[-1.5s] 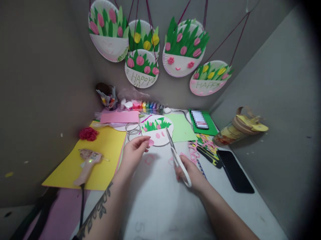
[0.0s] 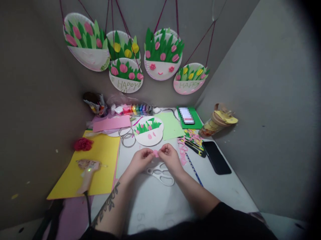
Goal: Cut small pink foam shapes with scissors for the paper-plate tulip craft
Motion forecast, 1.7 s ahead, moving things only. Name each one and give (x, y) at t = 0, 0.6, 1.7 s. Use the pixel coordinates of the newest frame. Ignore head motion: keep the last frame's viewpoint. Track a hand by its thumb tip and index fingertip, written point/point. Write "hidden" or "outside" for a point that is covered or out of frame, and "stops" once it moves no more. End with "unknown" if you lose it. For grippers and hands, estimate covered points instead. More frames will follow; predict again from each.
small pink foam piece: (156, 153) (152, 150) (151, 149)
left hand: (155, 154)/(155, 156) (151, 150)/(150, 154) (150, 150)/(150, 153)
right hand: (157, 152)/(161, 151) (210, 153)/(217, 151) (231, 174)/(226, 168)

